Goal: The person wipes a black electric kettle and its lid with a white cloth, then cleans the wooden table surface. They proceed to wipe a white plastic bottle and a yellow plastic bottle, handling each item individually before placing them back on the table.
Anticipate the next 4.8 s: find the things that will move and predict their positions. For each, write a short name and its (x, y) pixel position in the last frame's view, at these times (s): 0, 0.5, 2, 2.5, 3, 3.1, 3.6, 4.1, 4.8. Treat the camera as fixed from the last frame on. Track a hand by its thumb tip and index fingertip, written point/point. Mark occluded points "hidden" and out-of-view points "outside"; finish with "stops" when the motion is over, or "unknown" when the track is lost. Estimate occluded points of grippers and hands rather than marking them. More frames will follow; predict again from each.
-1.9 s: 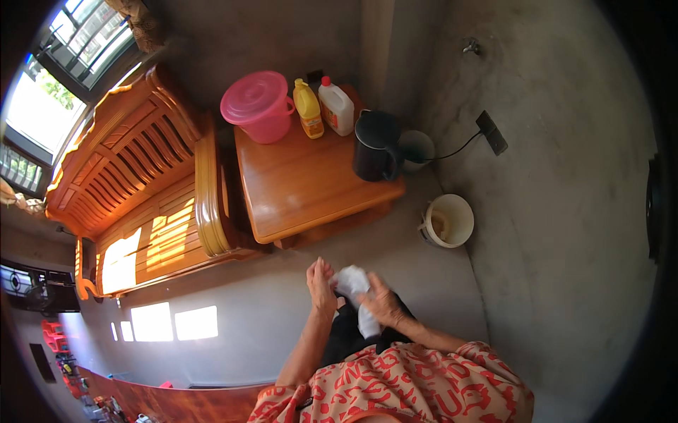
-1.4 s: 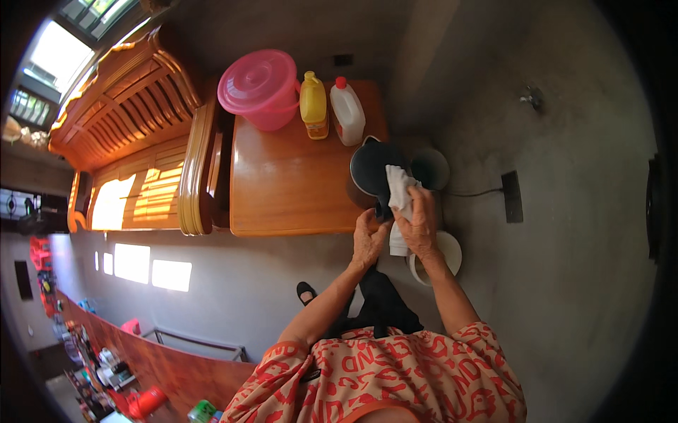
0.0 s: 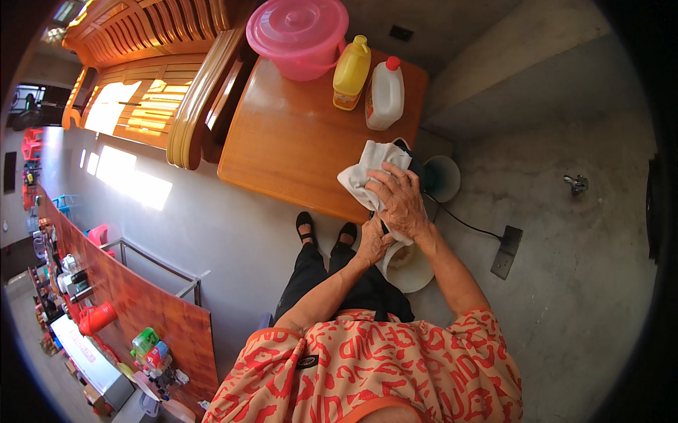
white cloth: (373, 174) (410, 176) (421, 173) (381, 170) (295, 157) (263, 156) (194, 144) (216, 163) (249, 138)
black electric kettle: (388, 178) (385, 179) (381, 169) (300, 160) (195, 186) (176, 183) (143, 190) (163, 189) (223, 198)
left hand: (396, 228)/(390, 214) (395, 225)/(385, 215) (379, 215)/(371, 212) (298, 238)/(294, 247) (179, 276)/(184, 282) (165, 271)/(170, 276) (137, 273)/(138, 259) (151, 260)/(149, 260) (197, 269)/(193, 258)
right hand: (383, 203)/(371, 186) (413, 176)/(409, 156) (424, 170)/(433, 153) (374, 204)/(396, 165) (296, 143)/(295, 126) (269, 153)/(273, 131) (190, 138)/(194, 126) (211, 153)/(214, 137) (245, 132)/(254, 115)

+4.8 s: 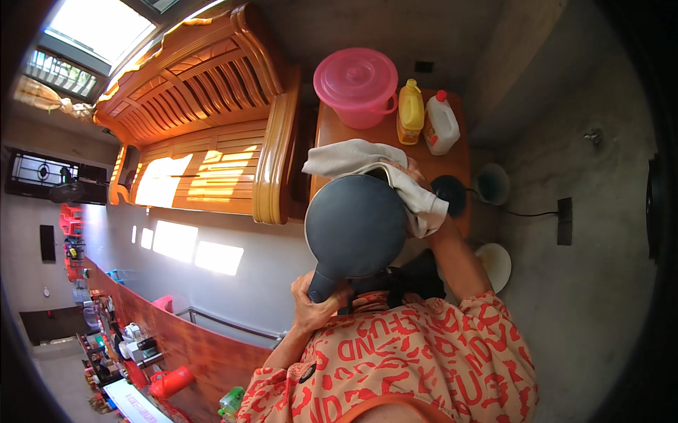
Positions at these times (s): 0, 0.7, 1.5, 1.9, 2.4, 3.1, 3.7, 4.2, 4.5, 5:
white cloth: (383, 169) (447, 180) (421, 217) (442, 211) (453, 230) (435, 239) (408, 211) (438, 225) (440, 234) (415, 211)
black electric kettle: (356, 227) (429, 243) (421, 247) (423, 255) (436, 269) (438, 271) (432, 268) (436, 271) (438, 275) (427, 266)
left hand: (344, 292)/(338, 284) (401, 315)/(392, 290) (414, 293)/(409, 282) (414, 306)/(408, 296) (413, 319)/(401, 309) (411, 333)/(393, 314) (405, 335)/(389, 317) (402, 334)/(388, 318) (398, 334)/(386, 320) (391, 323)/(387, 313)
right hand: (386, 163)/(379, 152) (450, 172)/(439, 166) (418, 223)/(409, 199) (434, 222)/(421, 201) (433, 237)/(414, 227) (447, 249)/(420, 244) (411, 214)/(397, 211) (453, 230)/(430, 219) (453, 234)/(428, 225) (426, 213)/(415, 208)

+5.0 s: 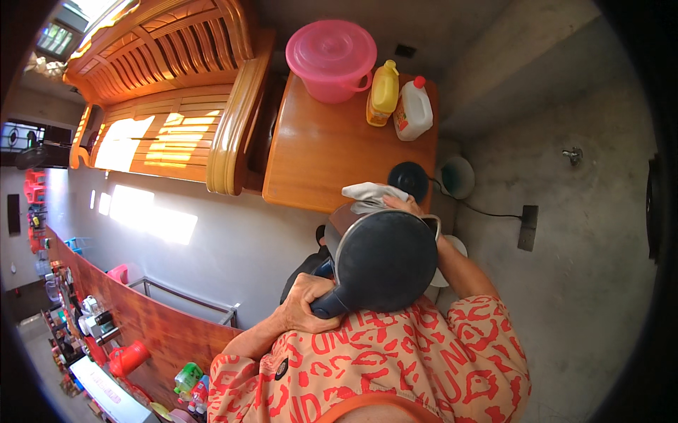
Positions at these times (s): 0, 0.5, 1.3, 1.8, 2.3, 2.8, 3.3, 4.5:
white cloth: (373, 196) (381, 192) (335, 185) hidden hidden hidden (256, 187) (279, 245)
black electric kettle: (381, 257) (326, 195) (263, 177) (302, 197) (295, 203) (271, 229) (273, 261) (244, 321)
left hand: (340, 313)/(337, 303) (315, 260)/(306, 256) (277, 248)/(268, 253) (282, 261)/(269, 251) (236, 219)/(237, 242) (209, 221)/(210, 243) (199, 207)/(201, 226) (203, 259)/(204, 210)
right hand: (385, 199)/(374, 193) (381, 175)/(374, 154) (326, 189)/(327, 163) (332, 182)/(316, 170) (308, 176)/(293, 165) (302, 180)/(288, 170) (296, 189)/(271, 180) (249, 239)/(239, 239)

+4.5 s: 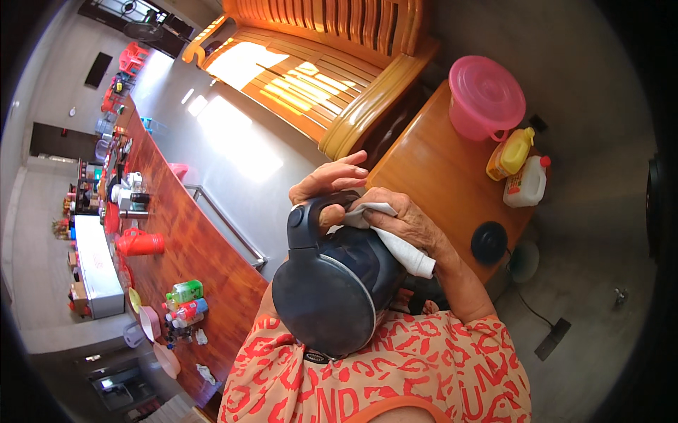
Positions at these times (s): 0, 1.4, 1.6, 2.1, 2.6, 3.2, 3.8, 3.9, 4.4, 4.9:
white cloth: (390, 235) (410, 255) (412, 252) (400, 236) (403, 238) (398, 253) (407, 271) (414, 259) (463, 230) (468, 206)
black electric kettle: (336, 286) (342, 289) (342, 287) (342, 286) (339, 283) (325, 281) (338, 242) (354, 237) (421, 247) (427, 183)
left hand: (338, 211)/(354, 168) (362, 217)/(380, 184) (364, 218)/(381, 183) (361, 214)/(378, 202) (357, 209)/(362, 209) (323, 200)/(332, 206) (331, 172)/(333, 183) (342, 172)/(341, 184) (382, 247)/(385, 238) (403, 206)/(400, 201)
right hand: (367, 215)/(355, 210) (396, 230)/(392, 219) (403, 228)/(399, 218) (367, 207)/(359, 207) (394, 218)/(389, 215) (391, 263)/(396, 234) (416, 245)/(406, 246) (424, 235)/(415, 233) (451, 226)/(444, 223) (473, 192)/(471, 183)

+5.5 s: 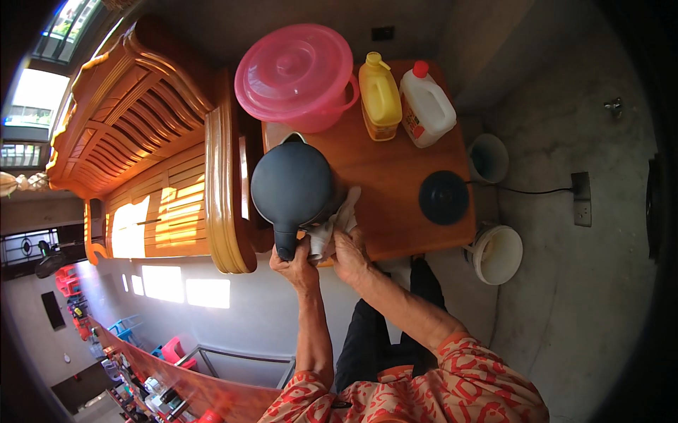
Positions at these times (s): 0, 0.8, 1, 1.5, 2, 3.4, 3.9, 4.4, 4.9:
white cloth: (337, 224) (385, 263) (425, 261) (456, 201) (450, 203) (479, 201) (496, 218) (510, 274) (536, 268)
round black kettle base: (444, 198) (444, 198) (444, 198) (441, 197) (439, 198) (467, 202) (480, 217) (502, 238) (527, 232)
left hand: (304, 239)/(302, 238) (301, 226)/(297, 225) (300, 227)/(299, 227) (304, 236)/(286, 232) (417, 212)/(406, 208) (472, 213)/(457, 196) (454, 200)/(455, 185) (458, 223)/(460, 198) (480, 227)/(488, 197)
right hand: (329, 223)/(327, 214) (387, 255)/(388, 250) (429, 253)/(435, 243) (464, 207)/(467, 185) (455, 213)/(454, 187) (476, 185)/(474, 165) (497, 220)/(500, 191) (513, 267)/(530, 246) (530, 271)/(545, 252)

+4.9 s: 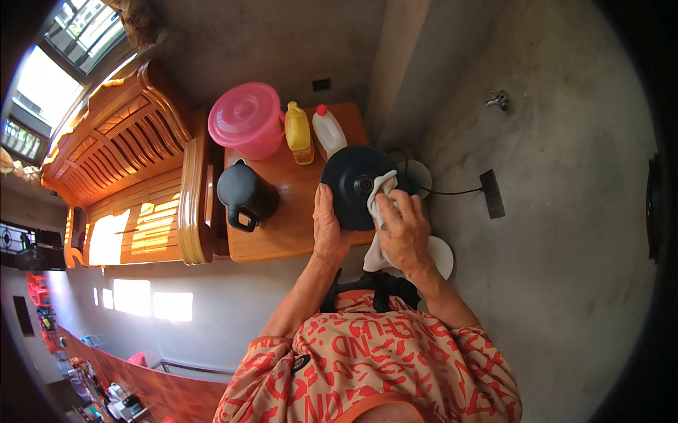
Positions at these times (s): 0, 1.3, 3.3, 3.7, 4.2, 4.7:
white cloth: (379, 215) (357, 225) (363, 184) (392, 197) (390, 170) (391, 197)
round black kettle base: (360, 188) (362, 194) (362, 211) (361, 198) (368, 200) (360, 184)
left hand: (321, 185)/(337, 174) (314, 194)/(339, 184) (363, 209)/(354, 183) (356, 202)/(343, 175) (369, 204)/(356, 176) (360, 192)/(342, 169)
right hand: (381, 221)/(377, 199) (373, 238)/(364, 212) (375, 196)/(361, 181) (396, 211)/(385, 196) (389, 171)/(389, 142) (393, 195)/(409, 172)

